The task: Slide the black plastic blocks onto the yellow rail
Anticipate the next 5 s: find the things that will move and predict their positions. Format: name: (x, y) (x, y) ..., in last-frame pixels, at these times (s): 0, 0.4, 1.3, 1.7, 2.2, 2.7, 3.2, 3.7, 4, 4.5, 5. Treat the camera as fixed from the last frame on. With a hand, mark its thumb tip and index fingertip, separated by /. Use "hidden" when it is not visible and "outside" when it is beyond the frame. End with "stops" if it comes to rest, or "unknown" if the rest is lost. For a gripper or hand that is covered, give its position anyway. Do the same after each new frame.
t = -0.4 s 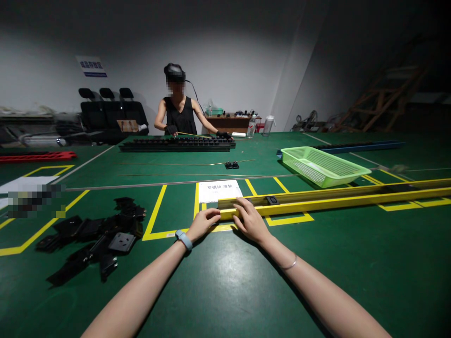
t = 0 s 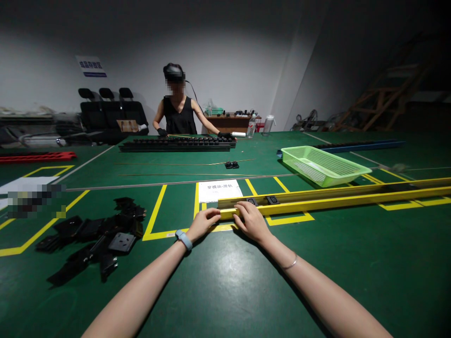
black plastic socket block: (252, 202) (258, 201) (264, 200) stops
black plastic socket block: hidden hidden hidden hidden hidden (178, 202) (195, 204) (210, 203) stops
left hand: (220, 216)/(222, 214) (220, 216)/(222, 213) (217, 213)/(221, 210) (170, 200)/(164, 193) (175, 200)/(169, 193) (183, 204)/(180, 201) (201, 208)/(198, 199) (214, 210)/(211, 201) stops

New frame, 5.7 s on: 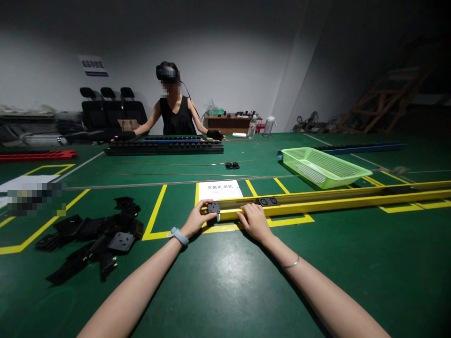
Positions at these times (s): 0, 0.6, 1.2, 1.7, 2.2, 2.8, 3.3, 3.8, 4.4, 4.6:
black plastic socket block: (214, 207) (214, 207) (214, 207) (214, 206) (218, 206) (222, 206) (223, 206) (226, 205) (234, 204) (236, 204)
right hand: (240, 213)/(241, 212) (239, 214)/(241, 213) (239, 214)/(241, 212) (239, 214)/(240, 212) (240, 213)/(240, 212) (234, 222)/(229, 209) (231, 227)/(224, 212) (232, 225)/(226, 211) (234, 220)/(230, 207) (234, 219)/(231, 206)

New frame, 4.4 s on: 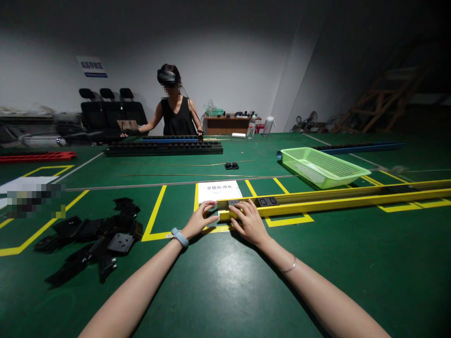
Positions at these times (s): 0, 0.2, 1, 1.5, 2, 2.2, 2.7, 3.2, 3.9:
black plastic socket block: (233, 204) (235, 204) (241, 203) (245, 202) (249, 202) (251, 202) stops
right hand: (234, 220)/(230, 207) (233, 219)/(230, 206) (235, 216)/(236, 206) (238, 214)/(240, 208) (241, 211)/(245, 208) (241, 210)/(246, 207) (242, 211)/(246, 206) (235, 218)/(233, 210) (236, 218)/(233, 210)

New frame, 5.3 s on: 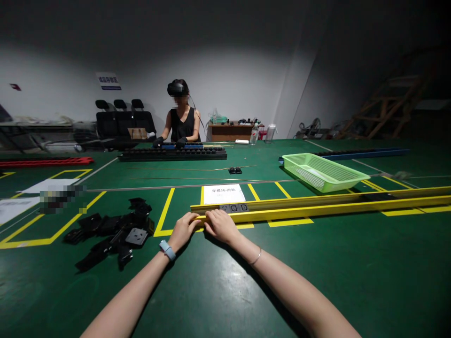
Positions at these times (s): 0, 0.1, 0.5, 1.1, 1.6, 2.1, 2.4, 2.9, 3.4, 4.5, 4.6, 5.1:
long yellow rail: (319, 207) (317, 206) (316, 205) (317, 205) (316, 206) (317, 205) (316, 205) (317, 204) (316, 204) (316, 204) (318, 204) (306, 208)
black plastic socket block: (244, 207) (243, 208) (243, 207) (243, 207) (254, 206) (263, 205) (266, 205) (273, 205) (280, 204) (293, 204) (293, 203) (275, 205)
black plastic socket block: (234, 208) (234, 208) (233, 208) (233, 208) (244, 207) (254, 206) (257, 206) (265, 206) (271, 204) (285, 205) (285, 204) (267, 206)
black plastic socket block: (224, 208) (224, 208) (223, 208) (224, 208) (235, 207) (244, 207) (248, 206) (256, 206) (263, 205) (276, 204) (276, 204) (258, 206)
left hand: (199, 220)/(200, 219) (199, 220)/(201, 219) (198, 220)/(201, 219) (199, 220)/(201, 219) (199, 220)/(201, 219) (199, 220)/(201, 219) (199, 220)/(201, 219) (199, 220)/(201, 219) (199, 220)/(201, 219) (199, 220)/(201, 219) (199, 220)/(201, 219) (177, 223)/(177, 221)
right hand: (205, 224)/(207, 219) (205, 224)/(207, 218) (205, 222)/(208, 219) (205, 222)/(209, 220) (216, 219)/(220, 218) (227, 218)/(230, 217) (229, 217)/(233, 217) (238, 216)/(242, 217) (244, 216)/(248, 216) (261, 213)/(264, 216) (261, 213)/(264, 215) (242, 216)/(246, 218)

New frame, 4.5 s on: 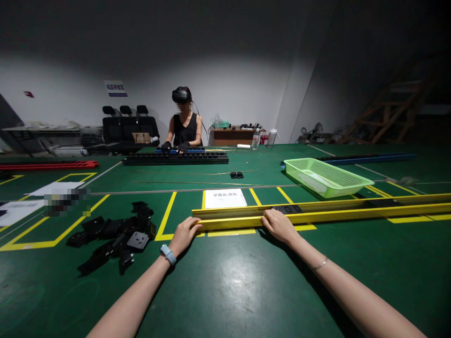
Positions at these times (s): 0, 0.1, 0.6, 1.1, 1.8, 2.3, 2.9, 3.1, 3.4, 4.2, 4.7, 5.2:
long yellow rail: (319, 210) (321, 210) (309, 214) (308, 213) (307, 213) (308, 213) (308, 213) (307, 213) (308, 213) (309, 212) (314, 213) (320, 215)
black plastic socket block: (295, 209) (296, 209) (277, 210) (275, 210) (275, 210) (276, 211) (281, 210) (286, 211) (290, 210) (304, 209) (317, 209) (328, 208)
black plastic socket block: (287, 210) (287, 210) (269, 211) (266, 211) (267, 211) (267, 212) (272, 211) (277, 212) (282, 211) (296, 209) (309, 210) (320, 209)
black plastic socket block: (278, 209) (278, 209) (260, 211) (257, 211) (259, 211) (259, 211) (264, 211) (269, 211) (274, 210) hidden hidden hidden
left hand: (200, 224)/(202, 223) (201, 224)/(202, 224) (178, 227)/(179, 225) stops
right hand: (263, 219)/(266, 221) (263, 218)/(267, 221) (244, 221)/(247, 223) (241, 222)/(244, 223) (241, 221)/(244, 223) (242, 221)/(245, 223) (243, 222)/(251, 222) (250, 218)/(255, 222) (258, 216)/(260, 222) (272, 215)/(274, 221) (285, 213)/(286, 219) (296, 212)/(297, 218)

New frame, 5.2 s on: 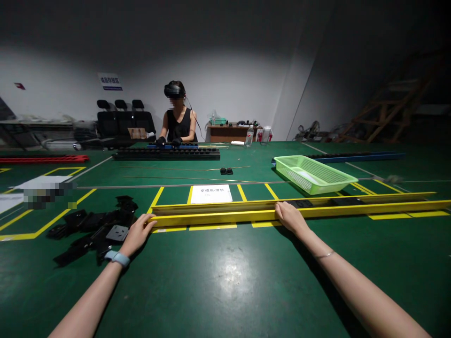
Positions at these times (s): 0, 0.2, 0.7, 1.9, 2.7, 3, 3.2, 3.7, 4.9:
long yellow rail: (296, 209) (297, 209) (301, 209) (302, 208) (300, 207) (300, 208) (311, 207) (327, 207) (328, 221)
black plastic socket block: (307, 204) (310, 204) (321, 203) (332, 202) (337, 202) (342, 202) hidden hidden hidden
black plastic socket block: (299, 205) (302, 204) (314, 204) (324, 203) (330, 202) (334, 202) hidden hidden hidden
left hand: (156, 221)/(157, 219) (156, 221)/(157, 219) (156, 221)/(156, 218) (155, 222)/(152, 217) (155, 221)/(151, 219) (155, 221)/(151, 219) (167, 219)/(163, 219) (212, 217)/(213, 215) (200, 204)/(199, 197)
right hand: (276, 207)/(278, 213) (281, 207)/(283, 212) (290, 206)/(292, 211) (301, 205)/(303, 210) (308, 205)/(310, 211) (312, 204)/(310, 207) (300, 205)/(295, 206) (228, 220)/(225, 215) (222, 225)/(220, 216)

